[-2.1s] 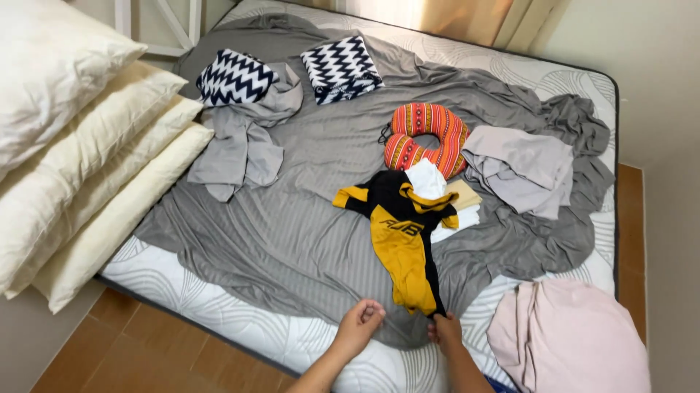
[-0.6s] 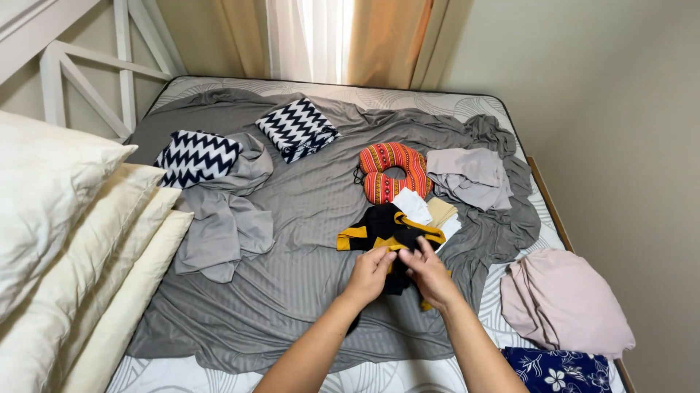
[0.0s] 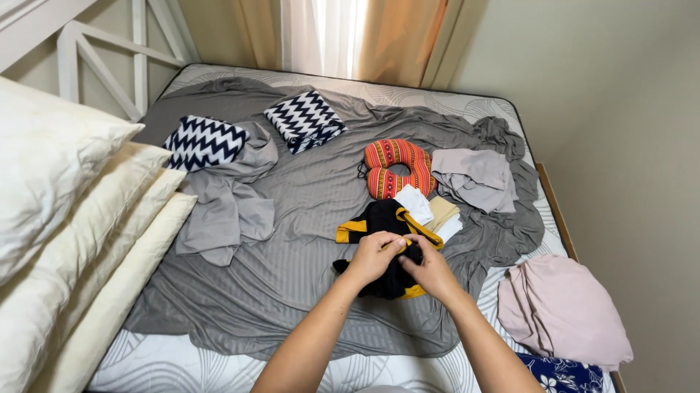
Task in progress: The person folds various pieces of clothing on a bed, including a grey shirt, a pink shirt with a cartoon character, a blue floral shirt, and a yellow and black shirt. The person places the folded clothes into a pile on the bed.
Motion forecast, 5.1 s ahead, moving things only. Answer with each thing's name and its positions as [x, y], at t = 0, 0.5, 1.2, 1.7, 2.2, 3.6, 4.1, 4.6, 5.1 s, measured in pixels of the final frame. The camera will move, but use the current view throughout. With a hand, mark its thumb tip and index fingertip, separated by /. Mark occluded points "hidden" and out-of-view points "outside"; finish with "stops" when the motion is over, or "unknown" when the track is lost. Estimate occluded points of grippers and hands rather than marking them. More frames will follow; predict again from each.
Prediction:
yellow and black FUBU shirt: [392, 253] [419, 252] [421, 261] [429, 266] [446, 266] [401, 285] [406, 292] [404, 293] [404, 282]
left hand: [403, 243]/[403, 240] [382, 257]/[384, 250] [403, 230]/[403, 227] [410, 251]/[421, 239] [389, 229]/[390, 225] [396, 237]/[399, 232] [415, 257]/[408, 247] [410, 222]/[403, 220] [407, 213]/[412, 209]
right hand: [402, 259]/[405, 238] [496, 197]/[494, 181] [437, 258]/[432, 251] [446, 247]/[442, 253] [538, 221]/[525, 223] [410, 260]/[414, 258] [429, 259]/[422, 257] [410, 262]/[414, 253] [415, 261]/[416, 250]

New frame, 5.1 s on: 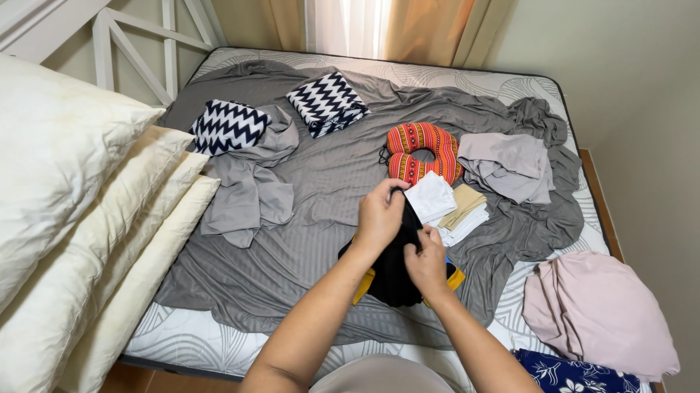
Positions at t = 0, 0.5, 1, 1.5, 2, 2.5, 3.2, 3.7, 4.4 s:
yellow and black FUBU shirt: [394, 262] [400, 246] [393, 251] [392, 256] [398, 266] [403, 270] [373, 249] [368, 252] [384, 263]
left hand: [398, 192]/[405, 188] [384, 194]/[378, 177] [362, 192]/[363, 186] [367, 202]/[368, 194] [398, 236]/[409, 204] [403, 247]/[412, 231] [350, 194]/[356, 200] [332, 220]/[329, 206] [378, 236]/[380, 231]
right hand: [408, 242]/[411, 231] [423, 239]/[415, 239] [420, 235]/[422, 232] [420, 238]/[422, 232] [409, 232]/[404, 225] [404, 240]/[401, 235] [405, 254]/[404, 247] [399, 243]/[394, 245] [408, 258]/[406, 248]

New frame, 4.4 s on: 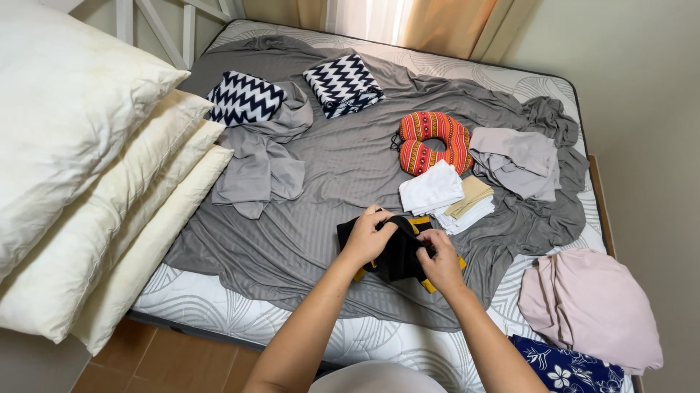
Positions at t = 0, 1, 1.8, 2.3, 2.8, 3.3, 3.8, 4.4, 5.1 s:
yellow and black FUBU shirt: [398, 251] [410, 244] [384, 254] [357, 224] [359, 219] [392, 253] [418, 232] [413, 277] [423, 245]
left hand: [395, 224]/[397, 219] [362, 227]/[365, 219] [395, 214]/[394, 212] [347, 179]/[349, 176] [298, 155]/[298, 154] [408, 210]/[410, 205] [416, 207]/[407, 194] [409, 215]/[411, 195] [380, 242]/[383, 234]
right hand: [422, 249]/[420, 238] [437, 226]/[437, 214] [390, 228]/[411, 189] [389, 227]/[396, 220] [412, 210]/[413, 209] [414, 231]/[420, 210] [460, 229]/[455, 219] [404, 245]/[399, 212] [470, 162]/[473, 163]

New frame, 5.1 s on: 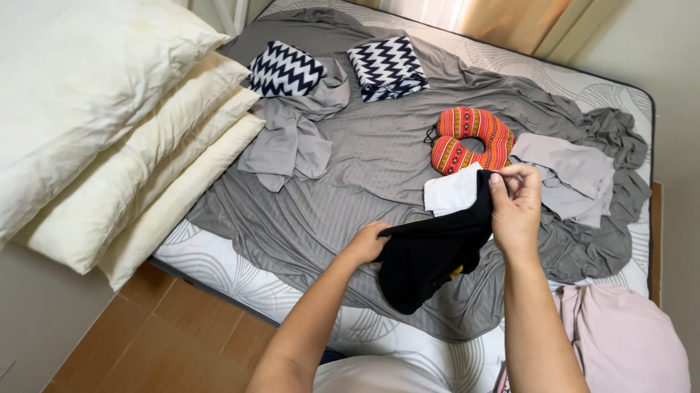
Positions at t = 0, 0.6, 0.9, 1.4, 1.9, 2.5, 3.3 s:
yellow and black FUBU shirt: [429, 253] [403, 228] [408, 178] [402, 88] [377, 171] [370, 221] [369, 223]
left hand: [388, 240]/[392, 233] [373, 207]/[386, 175] [368, 165]/[369, 152] [355, 76]/[354, 56] [348, 198]/[353, 181] [325, 279]/[326, 276] [321, 301]/[324, 288]
right hand: [494, 174]/[498, 176] [434, 204]/[433, 197] [439, 158]/[438, 148] [469, 92]/[470, 84] [451, 229]/[448, 221] [375, 298]/[378, 276] [332, 297]/[335, 294]

